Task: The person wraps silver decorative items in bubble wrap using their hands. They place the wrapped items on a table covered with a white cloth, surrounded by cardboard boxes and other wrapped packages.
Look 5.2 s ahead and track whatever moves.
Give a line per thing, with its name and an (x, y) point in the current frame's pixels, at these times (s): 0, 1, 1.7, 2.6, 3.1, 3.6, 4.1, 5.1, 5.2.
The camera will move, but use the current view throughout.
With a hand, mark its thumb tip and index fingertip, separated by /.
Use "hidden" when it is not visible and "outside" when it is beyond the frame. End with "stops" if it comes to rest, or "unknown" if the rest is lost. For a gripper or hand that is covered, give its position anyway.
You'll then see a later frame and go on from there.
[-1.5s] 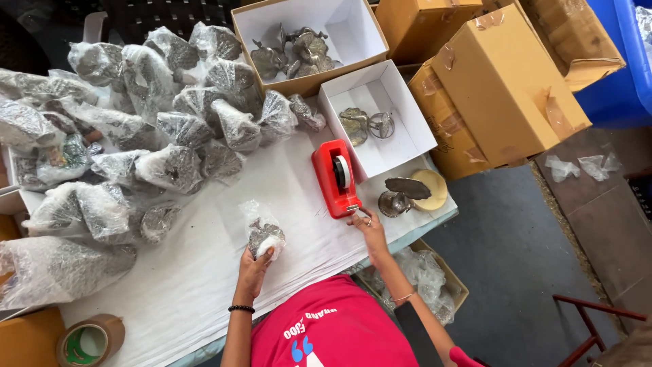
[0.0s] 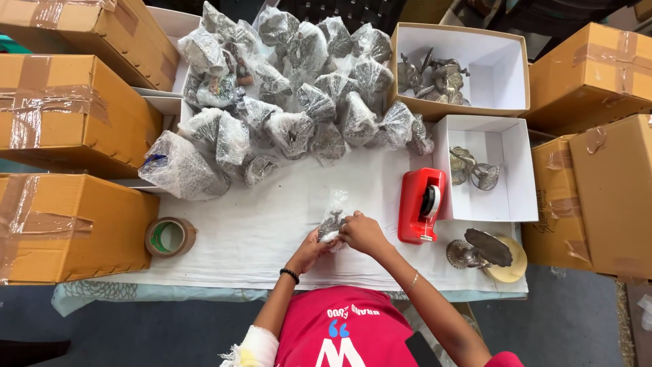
small bubble-wrapped silver ornament: (331, 228) (339, 232) (335, 247) (336, 274) (336, 281) (335, 280) (337, 267) stops
left hand: (335, 242)/(335, 229) (335, 247)/(337, 228) (327, 256)/(336, 234) (334, 262)/(341, 247) (339, 260)/(344, 258) (336, 262)/(342, 255) (336, 255)/(343, 242) (333, 262)/(334, 237) (332, 257)/(333, 236)
right hand: (341, 237)/(344, 234) (353, 218)/(350, 218) (347, 238)/(329, 228) (361, 269)/(356, 250) (432, 226)/(428, 225) (422, 240)/(436, 238) (351, 248)/(348, 258) (345, 263)/(354, 255) (345, 264)/(351, 249)

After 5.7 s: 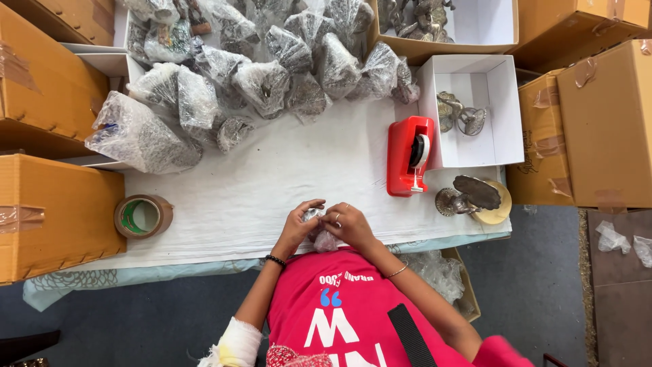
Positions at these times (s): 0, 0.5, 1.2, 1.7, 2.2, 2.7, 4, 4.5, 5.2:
small bubble-wrapped silver ornament: (321, 226) (319, 230) (319, 233) (327, 208) (338, 212) (334, 212) (338, 209) (325, 204) (333, 191)
left hand: (317, 218)/(323, 202) (313, 213)/(318, 203) (307, 223)/(315, 217) (314, 206)/(317, 196) (327, 212)/(331, 200) (332, 219)/(337, 202) (317, 226)/(333, 214) (308, 214)/(309, 200) (321, 200)/(321, 182)
right hand: (324, 224)/(323, 217) (367, 214)/(366, 206) (421, 176)/(415, 181) (416, 196)/(425, 190) (367, 225)/(364, 231) (334, 211)/(333, 215) (428, 183)/(422, 184) (419, 182)/(413, 182) (413, 192)/(413, 196)

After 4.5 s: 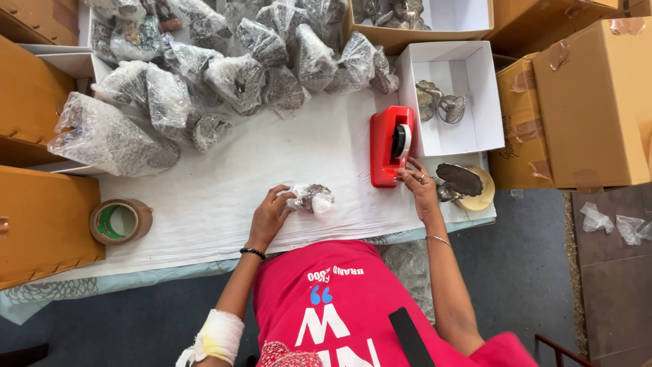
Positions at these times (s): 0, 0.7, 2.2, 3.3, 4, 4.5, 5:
small bubble-wrapped silver ornament: (311, 199) (318, 186) (302, 184) (316, 187) (372, 95) (379, 91) (379, 91)
silver peacock-shaped stand: (433, 101) (433, 101) (433, 101) (433, 101) (433, 101) (452, 93) (453, 82)
left hand: (294, 210)/(294, 196) (306, 196)/(305, 177) (295, 188)/(300, 175) (297, 197)/(297, 186) (285, 178)/(287, 169) stops
right hand: (404, 173)/(399, 173) (399, 183)/(399, 187) (303, 194)/(306, 185) (343, 169)/(330, 159) (370, 90)/(382, 82) (417, 71)/(418, 61) (455, 95)/(473, 82)

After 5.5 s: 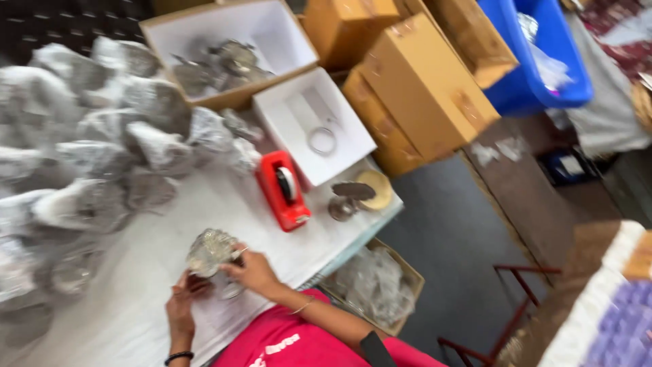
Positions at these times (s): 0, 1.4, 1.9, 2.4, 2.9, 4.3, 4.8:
silver peacock-shaped stand: (214, 257) (222, 267) stops
clear bubble wrap sheet: hidden (391, 276) (385, 254) (302, 255) (208, 239) (164, 252) (143, 307)
left hand: (176, 286)/(191, 271) (382, 282)/(376, 244) (367, 230)/(365, 245) (272, 230)/(268, 238) (137, 278)/(140, 274) (165, 296)/(169, 275) (175, 312)/(149, 294)
right hand: (228, 263)/(232, 250) (401, 269)/(399, 261) (416, 251)/(402, 234) (297, 253)/(288, 238) (267, 212)/(263, 215) (233, 220)/(230, 223) (215, 276)/(218, 235)

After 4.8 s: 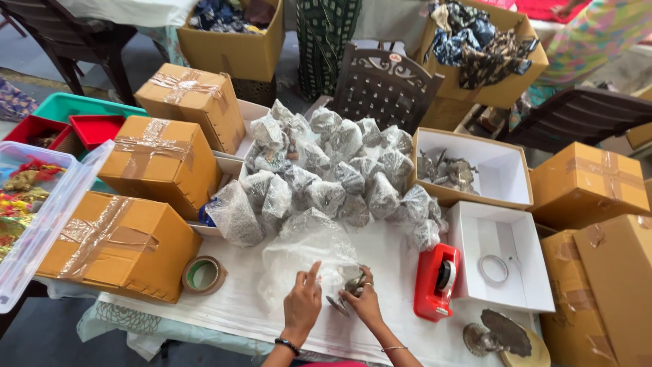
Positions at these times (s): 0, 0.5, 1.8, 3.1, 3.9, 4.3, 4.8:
silver peacock-shaped stand: (349, 287) (417, 312) (355, 298) (353, 289) (429, 347) (394, 290) (364, 262)
clear bubble wrap sheet: (308, 263) (323, 269) (340, 278) (356, 272) (370, 262) (356, 276) (355, 289)
left hand: (317, 283)/(316, 259) (354, 304)/(351, 281) (318, 259)/(329, 252) (318, 271)/(299, 262) (375, 297)/(388, 295) (374, 328)/(386, 313) (324, 273)/(311, 259)
right hand: (343, 288)/(364, 264) (420, 331)/(433, 301) (372, 314)/(354, 292) (368, 305)/(365, 290) outside/(433, 351) (399, 315)/(399, 297) (364, 282)/(366, 267)

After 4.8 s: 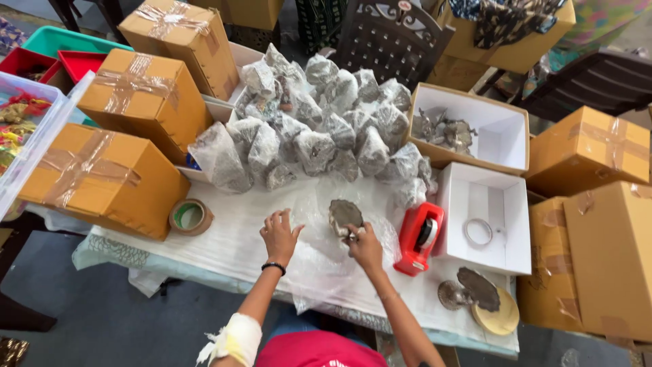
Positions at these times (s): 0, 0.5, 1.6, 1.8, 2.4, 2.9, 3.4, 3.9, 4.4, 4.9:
silver peacock-shaped stand: (345, 219) (328, 219) (326, 220) (327, 221) (324, 221) (326, 225) (327, 217) (316, 221) (312, 227) (319, 230)
clear bubble wrap sheet: (334, 245) (320, 242) (314, 237) (312, 238) (326, 242) (326, 242) (326, 242) (326, 242) (326, 242) (316, 243)
left hand: (303, 227)/(291, 213) (291, 209)/(286, 211) (285, 204)/(285, 201) (288, 210)/(291, 201) (291, 218)/(287, 210) (315, 257)/(298, 226) (311, 258)/(298, 228) (309, 260)/(293, 229) (303, 256)/(284, 227) (257, 271)/(271, 247)
right hand: (343, 239)/(347, 224) (333, 247)/(334, 232) (332, 238)/(334, 218) (333, 238)/(335, 218) (332, 240)/(333, 220) (332, 246)/(333, 219) (337, 237)/(335, 213) (319, 230)/(335, 212) (323, 222)/(328, 211) (328, 307)/(323, 301)

